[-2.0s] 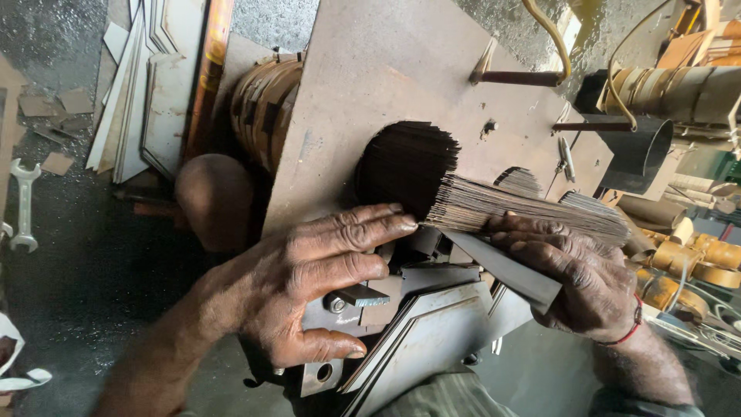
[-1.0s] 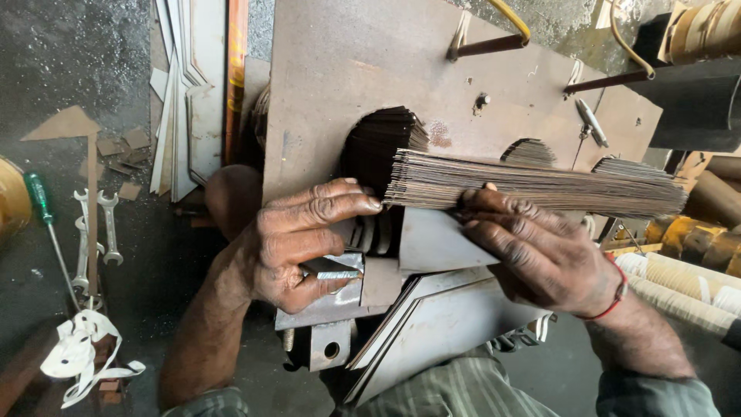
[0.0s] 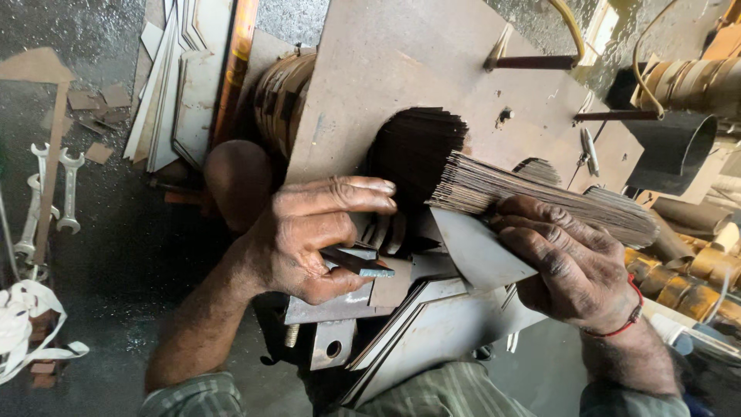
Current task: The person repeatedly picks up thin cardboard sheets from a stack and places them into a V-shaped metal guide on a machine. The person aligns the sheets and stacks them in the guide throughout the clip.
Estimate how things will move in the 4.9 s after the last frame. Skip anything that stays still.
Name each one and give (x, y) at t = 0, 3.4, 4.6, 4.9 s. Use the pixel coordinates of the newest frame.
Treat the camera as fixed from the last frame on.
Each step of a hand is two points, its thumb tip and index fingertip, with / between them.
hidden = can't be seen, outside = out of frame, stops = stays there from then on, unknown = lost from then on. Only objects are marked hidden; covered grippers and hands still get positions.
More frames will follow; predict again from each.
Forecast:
grey V-notched metal sheet: (484, 253) (584, 254) (591, 253) (594, 252)
left hand: (361, 269)/(331, 250) (571, 235)/(571, 245) (575, 242)/(579, 248) (576, 242)/(582, 248)

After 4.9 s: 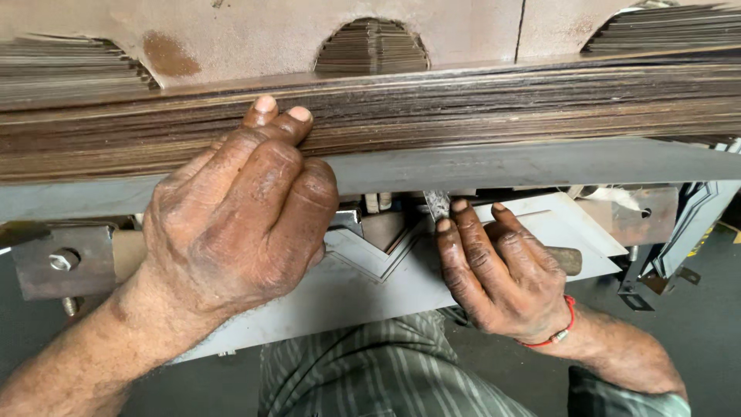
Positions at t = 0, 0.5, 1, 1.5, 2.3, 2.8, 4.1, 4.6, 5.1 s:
flat steel blade tool: (438, 208) (431, 207) (429, 211) (483, 199) (461, 203) (449, 206) (407, 226) (556, 238) (681, 248)
left hand: (304, 163)/(304, 173) (306, 155)/(312, 160) (299, 156)/(299, 170) (329, 155)/(310, 186) (323, 162)/(304, 190) (316, 158)/(304, 184) (325, 210)/(318, 223) (334, 217)/(332, 218) unknown
right hand: (452, 240)/(448, 218) (445, 237)/(441, 219) (448, 240)/(448, 218) (513, 223)/(517, 196) (532, 187)/(541, 171) (469, 236)/(468, 210) (445, 235)/(443, 218) (434, 260)/(444, 222) (475, 265)/(473, 249)

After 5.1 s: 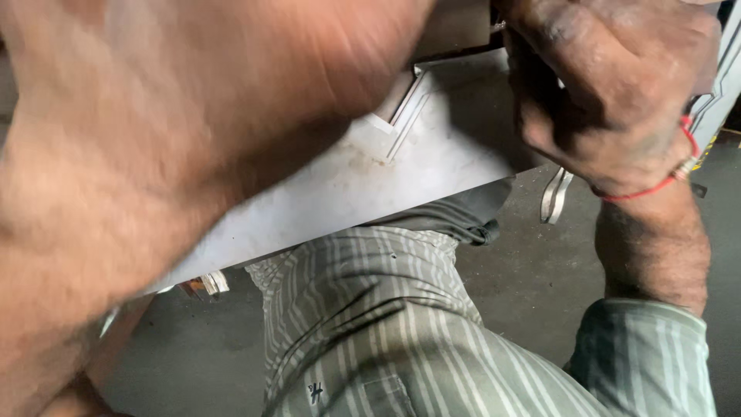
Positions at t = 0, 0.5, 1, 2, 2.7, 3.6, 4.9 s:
grey V-notched metal sheet: hidden (324, 196) (364, 180) (347, 192) stops
right hand: (520, 73)/(520, 32) outside outside outside outside outside outside

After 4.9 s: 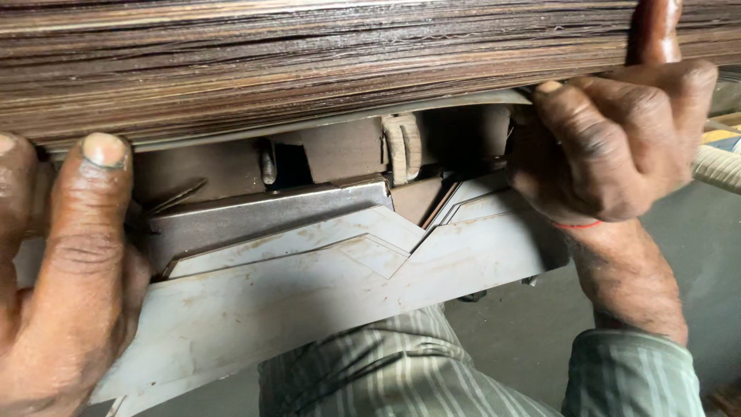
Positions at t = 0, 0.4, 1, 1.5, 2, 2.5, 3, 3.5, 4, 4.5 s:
grey V-notched metal sheet: (376, 295) (376, 295) (376, 295) (376, 295) (376, 295) (376, 295) (383, 293) (391, 281) hidden hidden
stack of V-notched metal sheets: (403, 253) (403, 253) (403, 253) (403, 253) (403, 253) (403, 253) (382, 263) (392, 263) (409, 315) (385, 340)
grey V-notched metal sheet: (370, 112) (397, 102) (398, 112) (395, 101) hidden hidden hidden hidden hidden hidden
left hand: (112, 193)/(115, 196) (92, 199)/(96, 137) (92, 209)/(84, 157) (87, 185)/(80, 142) (98, 150)/(84, 123) (280, 294)/(247, 232) (342, 319)/(363, 244) (320, 315)/(326, 220) (309, 334)/(351, 352) (311, 345)/outside
right hand: (507, 131)/(544, 84) (531, 101)/(546, 90) (545, 109)/(533, 98) (543, 94)/(539, 89) (559, 70)/(571, 63) (455, 287)/(457, 209) (467, 289)/(424, 236) (467, 266)/(449, 202) (481, 282)/(510, 285) (456, 282)/(496, 303)

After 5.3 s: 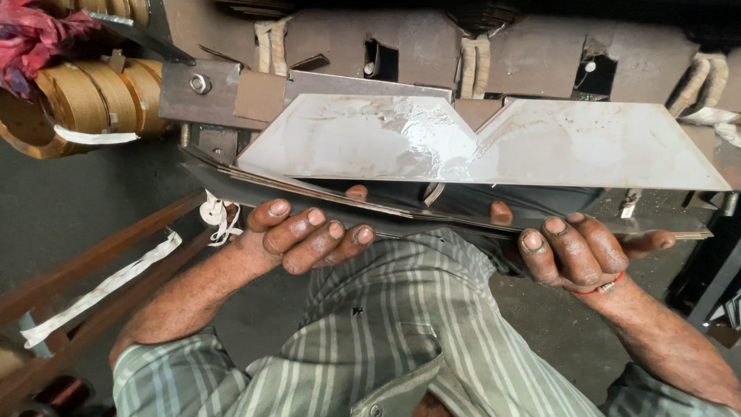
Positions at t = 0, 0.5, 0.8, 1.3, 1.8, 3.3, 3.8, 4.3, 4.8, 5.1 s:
stack of V-notched metal sheets: (428, 220) (435, 195) (435, 190) (442, 196) (454, 168) (461, 156) (457, 161) (459, 174) stops
left hand: (362, 192)/(374, 232) (349, 205)/(374, 158) (362, 210)/(424, 145) (360, 222)/(416, 148) (382, 201)/(435, 101) (412, 194)/(441, 148) (405, 191)/(440, 152) (395, 198)/(417, 147) (389, 209)/(423, 147) (390, 205)/(420, 147)
right hand: (511, 223)/(525, 230) (482, 213)/(503, 147) (490, 222)/(475, 140) (495, 232)/(473, 154) (508, 213)/(486, 127) (532, 211)/(472, 152) (542, 211)/(480, 155) (541, 218)/(481, 152) (533, 229)/(481, 147) (532, 228)/(481, 145)

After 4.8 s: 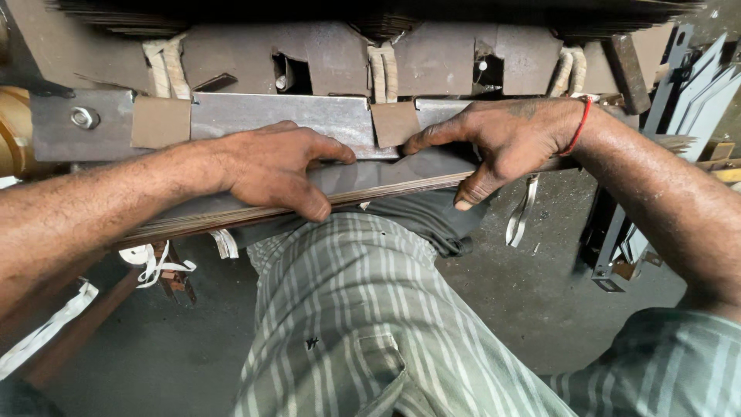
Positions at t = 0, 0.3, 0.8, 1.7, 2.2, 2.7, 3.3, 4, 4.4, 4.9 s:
stack of V-notched metal sheets: (388, 185) (386, 182) (392, 157) (375, 184) (383, 198) (389, 192) (385, 184) (365, 161) (369, 156) (369, 157)
left hand: (322, 221)/(347, 155) (323, 218)/(344, 155) (312, 205)/(348, 91) (319, 208)/(333, 150) (312, 208)/(333, 176) (319, 198)/(342, 166) (324, 193)/(342, 156) (319, 200)/(333, 116) (333, 195)/(354, 116) (335, 195)/(354, 108)
right hand: (456, 219)/(400, 149) (455, 218)/(400, 147) (465, 190)/(420, 96) (425, 207)/(403, 139) (431, 211)/(406, 175) (436, 223)/(413, 162) (427, 204)/(408, 145) (400, 189)/(398, 110) (411, 183)/(397, 115) (409, 180)/(397, 110)

